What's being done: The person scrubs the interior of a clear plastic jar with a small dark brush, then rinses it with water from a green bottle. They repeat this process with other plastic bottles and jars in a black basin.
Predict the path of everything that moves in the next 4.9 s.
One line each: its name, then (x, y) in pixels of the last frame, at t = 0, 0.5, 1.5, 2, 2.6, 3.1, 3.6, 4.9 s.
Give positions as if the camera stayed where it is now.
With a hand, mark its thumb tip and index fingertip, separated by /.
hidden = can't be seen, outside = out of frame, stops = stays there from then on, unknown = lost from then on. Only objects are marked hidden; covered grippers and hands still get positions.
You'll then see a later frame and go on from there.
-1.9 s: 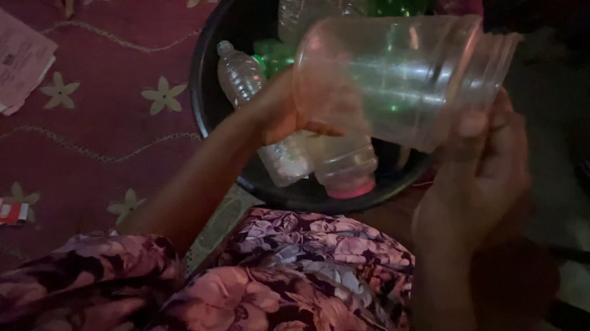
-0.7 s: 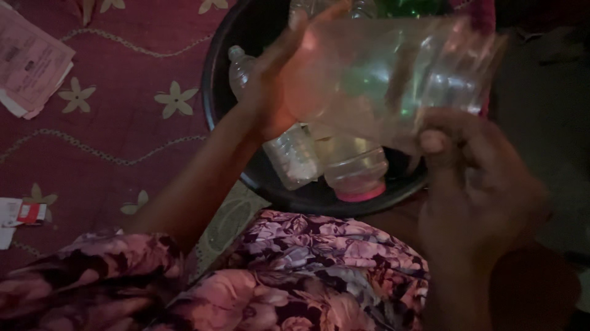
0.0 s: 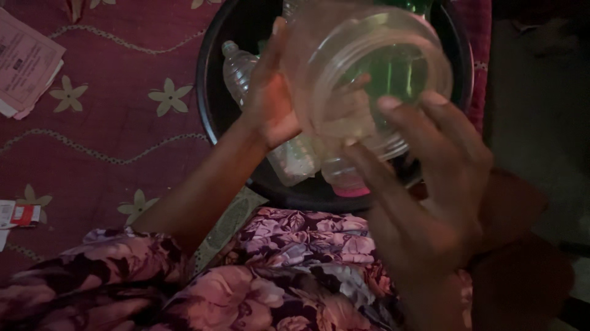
clear lidless plastic jar: hidden hidden hidden (323, 44) (291, 43) (262, 36) (297, 47) (378, 47)
clear jar with pink lid: (345, 152) (345, 152) (345, 152) (345, 152) (339, 148) (360, 151) stops
clear ribbed water bottle: (267, 115) (267, 115) (267, 115) (267, 115) (267, 115) (267, 115) (267, 115) (279, 128)
green plastic bottle: (401, 55) (401, 55) (401, 55) (401, 55) (401, 55) (411, 47) (429, 43) (311, 55)
left hand: (273, 32)/(343, 26) (295, 54)/(332, 35) (286, 45)/(360, 51) (277, 31)/(282, 28) (275, 26)/(277, 28) (280, 36)/(264, 13) (310, 90)/(277, 40) (293, 84)/(256, 36)
right hand: (362, 155)/(351, 144) (394, 154)/(400, 141) (374, 155)/(456, 118) (379, 167)/(424, 125) (372, 166)/(380, 130) (407, 116)/(463, 70) (402, 107)/(471, 57) (335, 149)/(398, 82)

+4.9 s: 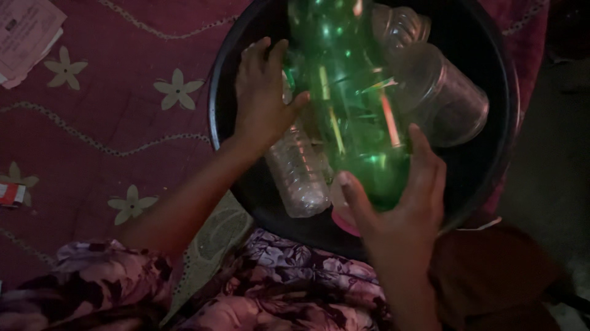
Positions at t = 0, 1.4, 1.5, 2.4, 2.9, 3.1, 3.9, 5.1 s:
clear jar with pink lid: (348, 204) (380, 174) (383, 165) (421, 172) (429, 157) (396, 144) (337, 72) (357, 140)
clear ribbed water bottle: (288, 143) (336, 131) (330, 131) (327, 152) (348, 142) (333, 173) (363, 137) (406, 118)
green plastic bottle: (352, 97) (261, 97) stops
left hand: (306, 96)/(279, 41) (354, 39)/outside (355, 46)/(345, 7) (373, 109)/(362, 45) (379, 77)/(372, 43) (397, 112)/(389, 51) (348, 48)/(325, 1) (361, 81)/(352, 69)
right hand: (344, 177)/(420, 126) (306, 174)/(334, 122) (331, 180)/(369, 131) (407, 174)/(490, 141) (429, 162)/(495, 121) (403, 148)/(476, 118) (335, 179)/(390, 142) (394, 168)/(432, 133)

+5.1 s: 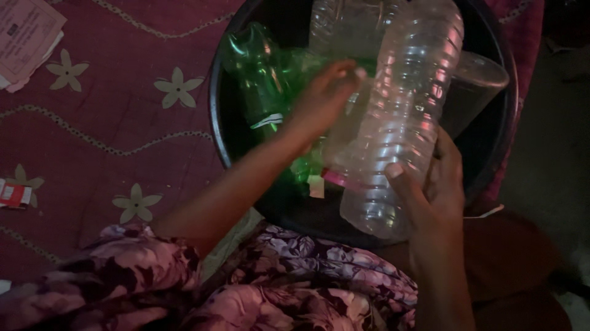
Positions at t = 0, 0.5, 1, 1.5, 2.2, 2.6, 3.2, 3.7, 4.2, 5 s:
clear jar with pink lid: (355, 138) (355, 138) (370, 137) (389, 149) (417, 140) (415, 141) (395, 131) (396, 113) (346, 67) (345, 62)
clear ribbed water bottle: (404, 115) (356, 98) (321, 95) (326, 95) (351, 130) (355, 142) (333, 166) (333, 166) (333, 166) (381, 138)
left hand: (357, 80)/(348, 68) (360, 68)/(332, 33) (335, 65)/(307, 23) (323, 49)/(322, 41) (364, 106)/(343, 81) (372, 130)/(351, 90) (346, 80)/(359, 80) (386, 105)/(376, 70) (334, 50)/(334, 29) (307, 39)/(326, 37)
right hand: (393, 165)/(430, 130) (372, 148)/(396, 112) (337, 179)/(410, 134) (375, 192)/(433, 161) (402, 190)/(450, 156) (397, 193)/(447, 156) (363, 192)/(436, 141) (355, 175)/(443, 130) (357, 178)/(424, 144) (361, 192)/(416, 145)

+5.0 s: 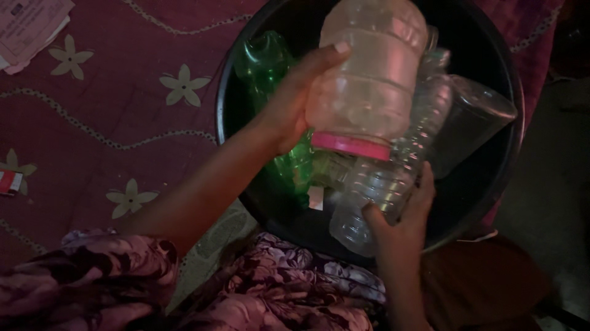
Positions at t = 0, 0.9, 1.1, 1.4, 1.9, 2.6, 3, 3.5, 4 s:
clear jar with pink lid: (367, 78) (373, 128) (373, 139) (370, 145) (373, 148) (383, 157) (389, 163) (404, 184) (417, 180)
clear ribbed water bottle: (396, 156) (468, 147) (467, 147) (469, 146) (474, 146) (479, 136) (485, 135) (484, 128) (401, 111)
left hand: (334, 54)/(348, 52) (369, 116)/(346, 89) (371, 129)/(351, 103) (372, 136)/(359, 109) (376, 139)/(360, 111) (387, 159)/(368, 120) (396, 168)/(370, 120) (388, 193)/(392, 132) (359, 87)/(384, 73)
right hand: (369, 206)/(427, 164) (415, 211)/(486, 171) (414, 210)/(485, 168) (412, 212)/(488, 168) (417, 209)/(493, 172) (407, 212)/(519, 179) (409, 220)/(527, 183) (416, 220)/(536, 181) (369, 192)/(437, 148)

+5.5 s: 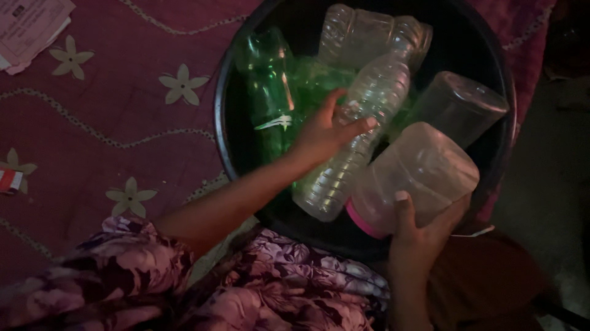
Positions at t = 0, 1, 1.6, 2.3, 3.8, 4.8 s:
clear lidless plastic jar: (456, 112) (479, 120) (457, 123) (434, 63) (358, 101) (411, 115)
clear jar with pink lid: (413, 180) (410, 188) (397, 187) (413, 182) (432, 185) (438, 183)
clear ribbed water bottle: (355, 133) (332, 179) stops
left hand: (371, 124)/(341, 90) (470, 146)/(492, 88) (462, 93)/(459, 95) (365, 21)/(365, 13) (334, 30)/(365, 32) (389, 71)/(391, 57)
right hand: (400, 194)/(467, 179) (394, 195)/(466, 181) (383, 198)/(448, 175) (421, 203)/(469, 183) (472, 199)/(474, 172) (391, 195)/(436, 157)

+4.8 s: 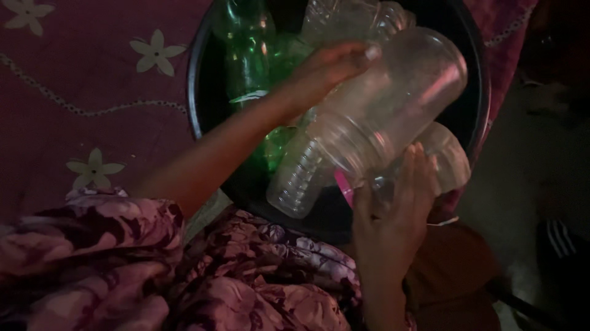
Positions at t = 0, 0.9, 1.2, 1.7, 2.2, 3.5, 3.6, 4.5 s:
clear lidless plastic jar: (389, 103) (368, 72) (353, 69) (338, 58) (343, 52) (366, 102) (367, 101) (374, 124)
clear jar with pink lid: (410, 170) (393, 162) (393, 162) (393, 162) (393, 162) hidden hidden (421, 164)
clear ribbed water bottle: (309, 152) (309, 152) (312, 151) (326, 140) (320, 137) (415, 140) (412, 142) (340, 101)
left hand: (371, 59)/(373, 49) (349, 43)/(342, 16) (354, 78)/(339, 4) (338, 51)/outside (333, 33)/outside (378, 129)/(343, 66) (377, 128)/(344, 69) (370, 81)/(344, 28)
right hand: (365, 184)/(410, 147) (315, 171)/(369, 126) (287, 175)/(353, 129) (282, 179)/(332, 122) (289, 163)/(341, 118) (390, 179)/(461, 148) (388, 177)/(463, 151) (393, 183)/(482, 157)

